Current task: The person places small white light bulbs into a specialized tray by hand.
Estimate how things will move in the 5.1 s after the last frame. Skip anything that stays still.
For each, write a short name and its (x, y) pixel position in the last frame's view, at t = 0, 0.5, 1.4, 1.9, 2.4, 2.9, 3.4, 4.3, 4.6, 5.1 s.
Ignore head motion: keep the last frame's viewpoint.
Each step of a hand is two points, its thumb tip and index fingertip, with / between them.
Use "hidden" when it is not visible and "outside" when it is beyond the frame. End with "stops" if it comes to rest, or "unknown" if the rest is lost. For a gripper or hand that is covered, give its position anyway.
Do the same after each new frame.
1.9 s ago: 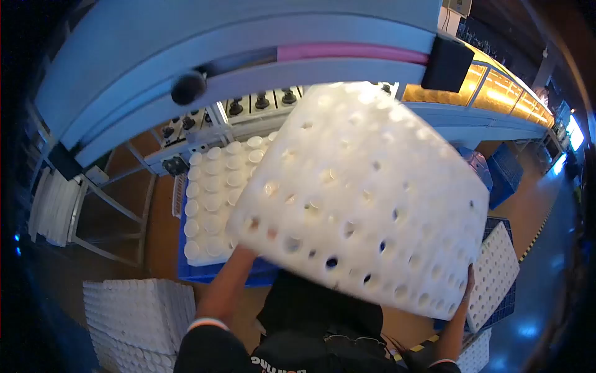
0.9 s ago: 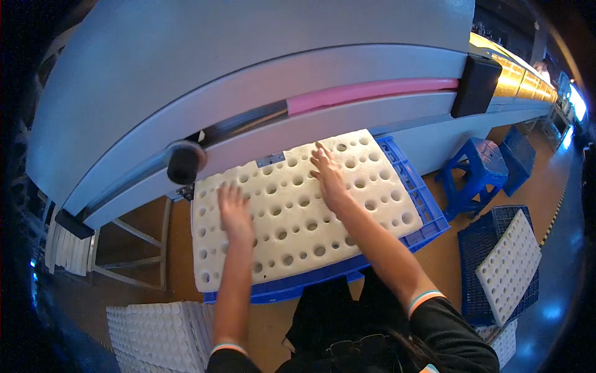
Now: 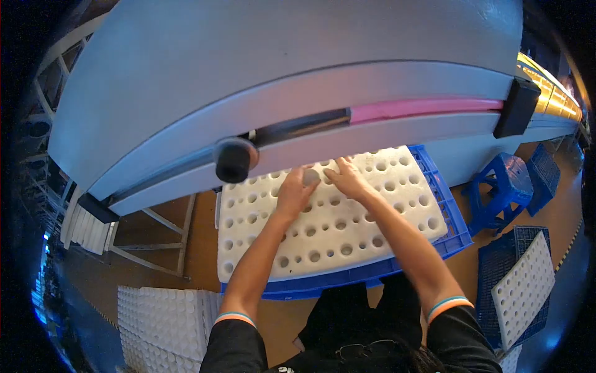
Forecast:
left hand: (316, 181)/(310, 166) (230, 165)/(224, 162) (286, 156)/(305, 154) (302, 157)/(309, 154) (234, 161)/(240, 158) (249, 156)/(235, 145) (298, 163)/(295, 154) (248, 152)/(254, 149) (269, 152)/(266, 147) (278, 149)/(278, 144)
right hand: (327, 172)/(330, 155) (344, 187)/(340, 178) (345, 186)/(342, 181) (343, 185)/(340, 182) (345, 185)/(341, 181) stops

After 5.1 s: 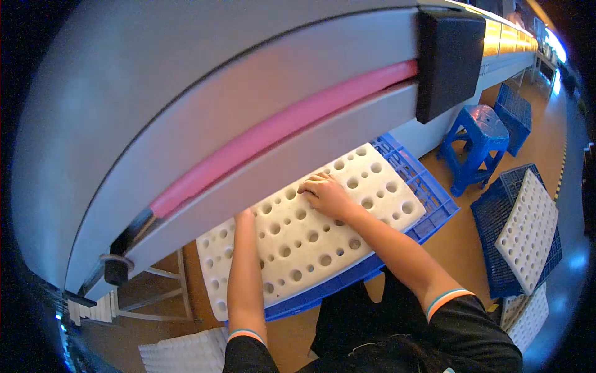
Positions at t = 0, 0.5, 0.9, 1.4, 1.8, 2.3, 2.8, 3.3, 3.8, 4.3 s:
left hand: (233, 178)/(232, 173) (233, 185)/(249, 176) (246, 175)/(263, 170) (228, 161)/(235, 162) (247, 163)/(235, 160) (244, 166)/(240, 157) (243, 173)/(262, 162) (258, 170)/(264, 164) (250, 151)/(259, 150) (269, 152)/(266, 150)

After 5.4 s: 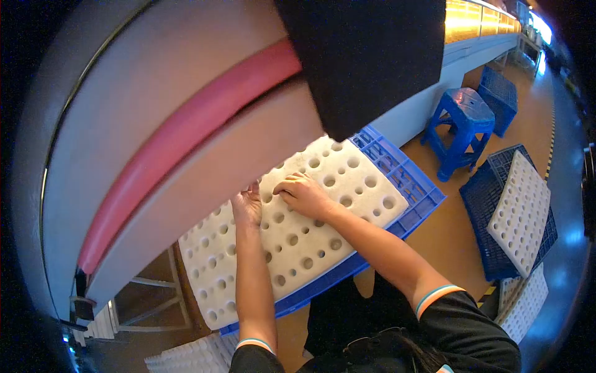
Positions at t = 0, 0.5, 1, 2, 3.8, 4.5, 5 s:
left hand: (233, 175)/(240, 169) (247, 148)/(251, 144) (265, 145)/(254, 139) (207, 174)/(225, 162) (230, 163)/(246, 150) (249, 190)/(252, 183) (267, 191)/(267, 184)
right hand: (284, 195)/(278, 195) (285, 196)/(278, 196) (286, 199)/(279, 196) (284, 188)/(277, 187) (299, 164)/(293, 162) (302, 164)/(294, 161) (291, 177)/(287, 176)

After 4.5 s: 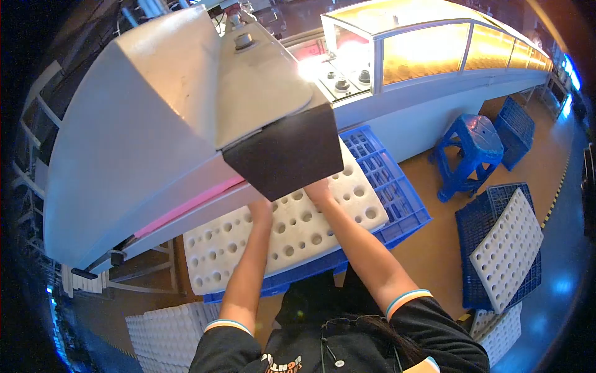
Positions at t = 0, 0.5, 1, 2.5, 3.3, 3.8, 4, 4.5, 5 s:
small white light bulb: hidden hidden hidden (258, 208) hidden hidden hidden (317, 121) (317, 121)
small white light bulb: hidden hidden hidden hidden hidden hidden hidden (246, 194) (377, 206)
left hand: (251, 178)/(256, 172) (267, 183)/(268, 176) (231, 198)/(221, 190) (247, 201)/(243, 191) (248, 203)/(241, 193) (248, 196)/(242, 184) stops
right hand: (300, 165)/(294, 162) (290, 174)/(287, 172) (283, 179)/(283, 175) (252, 214)/(247, 204) (295, 171)/(291, 158) (304, 157)/(301, 145) (284, 174)/(284, 161) (248, 216)/(237, 200) (365, 206)/(366, 201)

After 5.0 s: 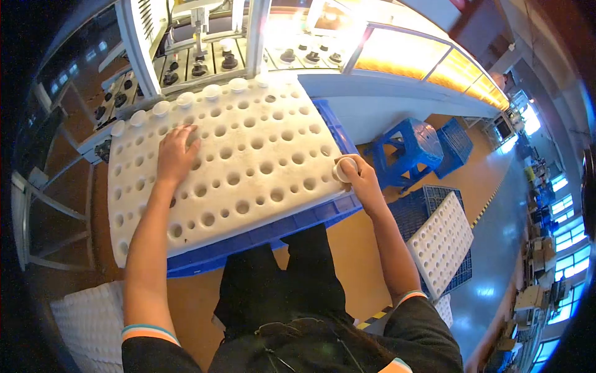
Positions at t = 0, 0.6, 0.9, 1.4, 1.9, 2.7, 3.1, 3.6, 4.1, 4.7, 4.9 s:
small white light bulb: hidden hidden hidden (201, 118) (245, 127) (331, 148) stops
small white light bulb: hidden hidden hidden hidden hidden hidden hidden (195, 100) (316, 116) (320, 125) (320, 125)
left hand: (198, 143)/(192, 128) (192, 142)/(184, 125) (179, 124)/(178, 118) (184, 108)/(196, 106) (238, 119)/(246, 119) (321, 137)/(311, 132) (183, 88)/(196, 85) (186, 95)/(195, 94) (313, 107)/(318, 108) (306, 113)/(302, 109) (256, 95)/(262, 97)
right hand: (340, 163)/(337, 161) (322, 160)/(320, 142) (248, 156)/(247, 144) (252, 146)/(248, 141) (258, 146)/(255, 141) (244, 178)/(243, 158) (249, 177)/(244, 160) (251, 176)/(246, 160) (253, 177)/(252, 163) (252, 183)/(250, 167) (250, 176)/(246, 164)

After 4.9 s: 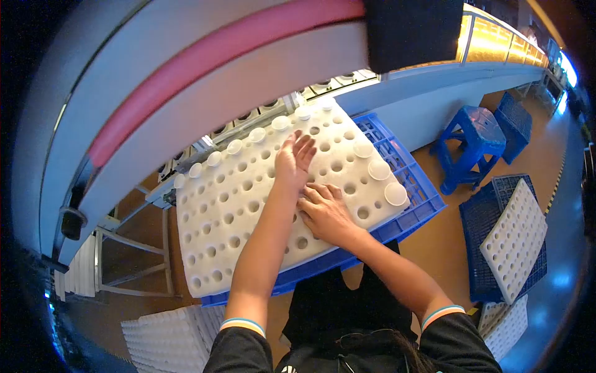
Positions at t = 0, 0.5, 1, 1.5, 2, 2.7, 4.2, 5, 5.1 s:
small white light bulb: hidden hidden hidden hidden hidden (232, 123) (351, 129) stops
left hand: (294, 134)/(302, 132) (272, 155)/(279, 149) (273, 156)/(278, 148) (270, 157)/(276, 149) (254, 155)/(263, 149) (221, 141)/(235, 133) (352, 117)/(357, 117) (243, 148)/(258, 132) (224, 151)/(241, 136)

